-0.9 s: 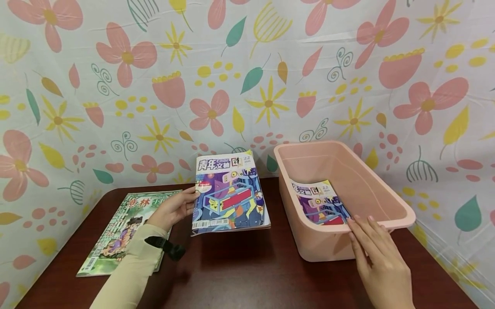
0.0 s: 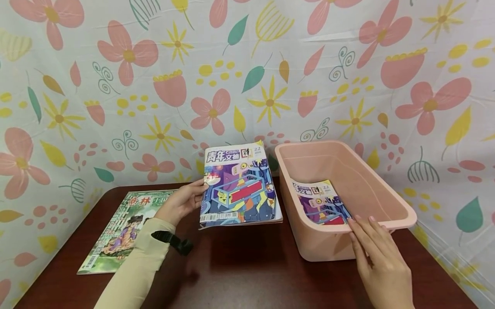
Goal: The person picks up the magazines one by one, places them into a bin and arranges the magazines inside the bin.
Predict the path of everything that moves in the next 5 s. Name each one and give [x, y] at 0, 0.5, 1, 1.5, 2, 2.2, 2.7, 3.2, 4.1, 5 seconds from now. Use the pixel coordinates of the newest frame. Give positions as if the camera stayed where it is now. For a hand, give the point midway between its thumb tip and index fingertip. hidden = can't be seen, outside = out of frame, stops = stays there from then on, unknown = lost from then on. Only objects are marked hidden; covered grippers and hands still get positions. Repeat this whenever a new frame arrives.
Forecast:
purple and blue illustrated magazine: [239, 184] [246, 179] [254, 173] [262, 167] [273, 164] [279, 163] [292, 162] [304, 165] [319, 168] [332, 171]
left hand: [217, 181] [222, 179] [229, 174] [235, 169] [246, 165] [250, 164] [261, 162] [273, 164] [288, 165] [301, 166]

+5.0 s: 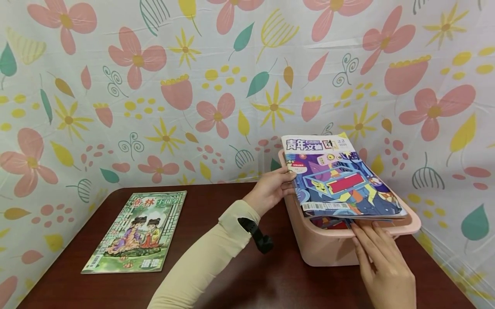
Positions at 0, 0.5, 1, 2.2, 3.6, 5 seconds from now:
purple and blue illustrated magazine: [336, 174] [340, 175] [343, 176] [326, 209] stops
left hand: [304, 169] [309, 168] [313, 167] [309, 165] [264, 180] [221, 199]

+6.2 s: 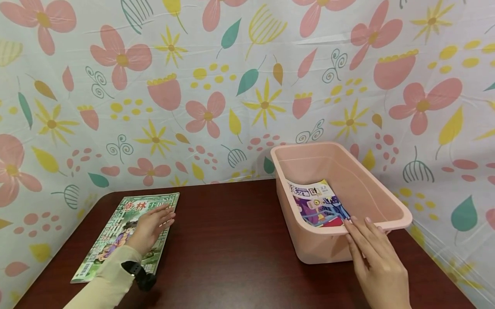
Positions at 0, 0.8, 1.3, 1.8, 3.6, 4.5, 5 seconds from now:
left hand: [176, 207] [151, 212] [141, 213] [126, 216] [110, 230] unknown

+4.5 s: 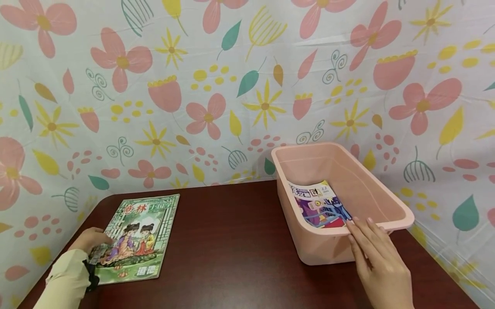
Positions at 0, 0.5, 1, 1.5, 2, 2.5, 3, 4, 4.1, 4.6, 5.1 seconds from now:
green magazine with two girls on the cover: hidden hidden [142, 238] [152, 237] [155, 234] [162, 230] [168, 225] [187, 212] [191, 209] [202, 203] [214, 196]

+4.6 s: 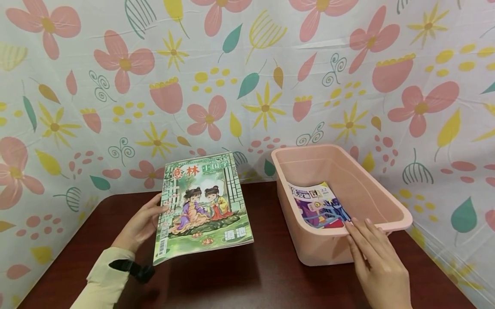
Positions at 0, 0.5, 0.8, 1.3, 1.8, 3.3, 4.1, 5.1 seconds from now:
green magazine with two girls on the cover: [203, 203] [214, 196] [222, 192] [239, 183] [258, 178] [307, 174] [308, 178] [322, 182]
left hand: [177, 199] [187, 191] [195, 187] [210, 179] [227, 174] [267, 168] [279, 169] [294, 167]

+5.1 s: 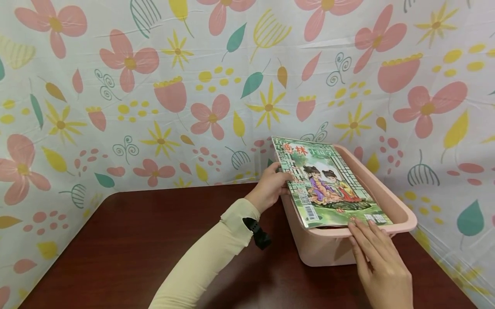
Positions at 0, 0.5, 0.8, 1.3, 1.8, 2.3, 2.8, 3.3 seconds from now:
green magazine with two girls on the cover: [325, 182] [328, 184] [317, 202] stops
left hand: [297, 167] [306, 167] [299, 159] [281, 162] [269, 170] [261, 173] [252, 176] unknown
right hand: [358, 233] [358, 233] [358, 233] [358, 233] [357, 233] [356, 232] [346, 224] unknown

